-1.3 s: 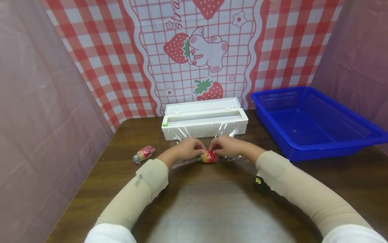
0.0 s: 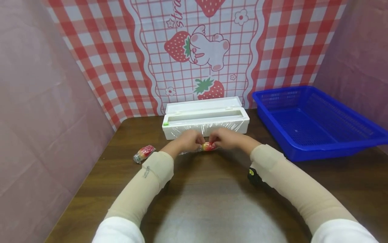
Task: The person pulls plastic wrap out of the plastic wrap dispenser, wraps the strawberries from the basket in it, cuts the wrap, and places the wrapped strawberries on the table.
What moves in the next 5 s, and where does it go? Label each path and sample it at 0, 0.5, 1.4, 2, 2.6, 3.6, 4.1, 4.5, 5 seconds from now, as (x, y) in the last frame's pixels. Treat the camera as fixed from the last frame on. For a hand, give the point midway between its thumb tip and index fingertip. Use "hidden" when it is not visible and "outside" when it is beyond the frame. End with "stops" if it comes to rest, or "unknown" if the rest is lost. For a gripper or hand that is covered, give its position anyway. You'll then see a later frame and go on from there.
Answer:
red and yellow strawberry: (208, 146) (207, 140) (208, 140) (211, 138) stops
sheet of clear plastic wrap: (207, 138) (206, 137) (205, 138) (202, 140) (198, 139) stops
left hand: (206, 145) (203, 139) (198, 139) (182, 139) (169, 127) (173, 125) stops
right hand: (216, 143) (215, 137) (217, 138) (218, 137) (208, 136) (179, 125) (168, 127) (170, 128) (173, 128)

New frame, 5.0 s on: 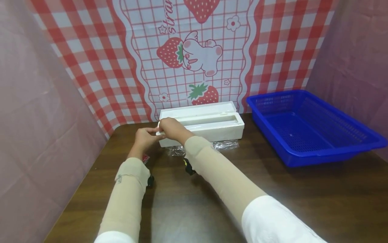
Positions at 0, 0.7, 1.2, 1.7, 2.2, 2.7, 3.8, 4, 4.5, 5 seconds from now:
right hand: (167, 134) (175, 131) (177, 130) (178, 130) (178, 130) (179, 130) (190, 128) (192, 128) (198, 127) (201, 127)

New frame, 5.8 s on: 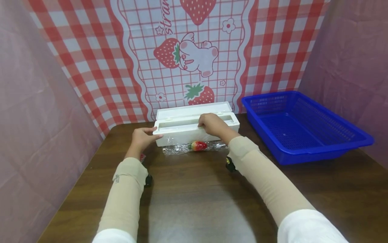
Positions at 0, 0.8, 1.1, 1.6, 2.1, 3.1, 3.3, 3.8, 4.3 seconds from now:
right hand: (204, 126) (216, 125) (217, 125) (219, 125) (219, 125) (231, 124) (232, 123) (235, 123) (238, 123)

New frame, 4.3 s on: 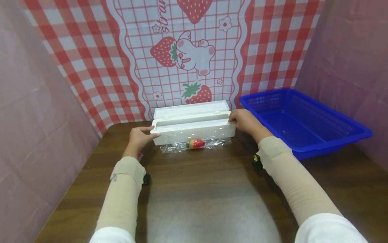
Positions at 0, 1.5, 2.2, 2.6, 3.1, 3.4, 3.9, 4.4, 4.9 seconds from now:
red and yellow strawberry: (196, 144) (195, 150) (197, 157) (196, 157) (197, 158) (196, 157) (196, 157) (195, 155) (200, 161)
sheet of clear plastic wrap: (196, 142) (195, 142) (196, 150) (196, 152) (196, 161) (196, 160) (195, 159) (195, 157) (198, 162)
left hand: (161, 131) (162, 139) (161, 144) (162, 151) (161, 173) (162, 171) (195, 157) (194, 155) (193, 160)
right hand: (235, 121) (230, 128) (228, 136) (228, 139) (239, 160) (240, 158) (204, 157) (205, 155) (211, 157)

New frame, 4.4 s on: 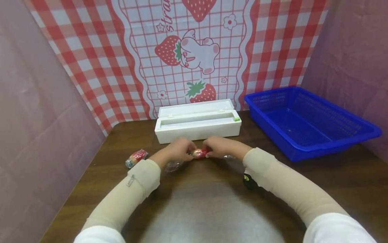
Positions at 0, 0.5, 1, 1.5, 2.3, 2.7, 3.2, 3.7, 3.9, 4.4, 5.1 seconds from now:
red and yellow strawberry: (199, 154) (204, 160) (204, 159) (206, 159) (209, 155) (208, 146) (208, 140) (208, 140) (207, 142) (205, 145) (214, 137)
sheet of clear plastic wrap: (199, 156) (203, 160) (202, 160) (208, 159) (208, 156) (208, 146) (209, 140) (209, 140) (208, 142) (205, 145) (207, 138)
left hand: (198, 154) (197, 159) (194, 152) (212, 157) (214, 158) (214, 148) (216, 140) (217, 140) (216, 142) (213, 145) (200, 135)
right hand: (209, 154) (215, 156) (215, 152) (222, 143) (223, 154) (220, 143) (213, 142) (215, 143) (213, 145) (213, 141) (222, 133)

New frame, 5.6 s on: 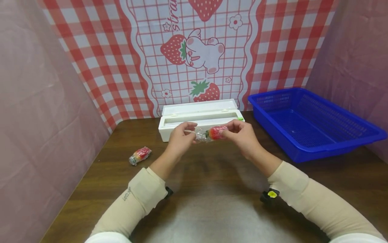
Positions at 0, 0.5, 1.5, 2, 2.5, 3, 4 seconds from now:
red and yellow strawberry: (217, 133) (216, 131) (211, 134) (210, 137) (209, 140) (207, 143) (166, 160)
sheet of clear plastic wrap: (210, 134) (213, 132) (210, 134) (208, 137) (208, 140) (206, 143) (167, 160)
left hand: (200, 131) (204, 133) (210, 130) (209, 133) (208, 138) (211, 143) (170, 160)
right hand: (225, 131) (223, 129) (217, 130) (219, 134) (218, 137) (216, 139) (218, 145)

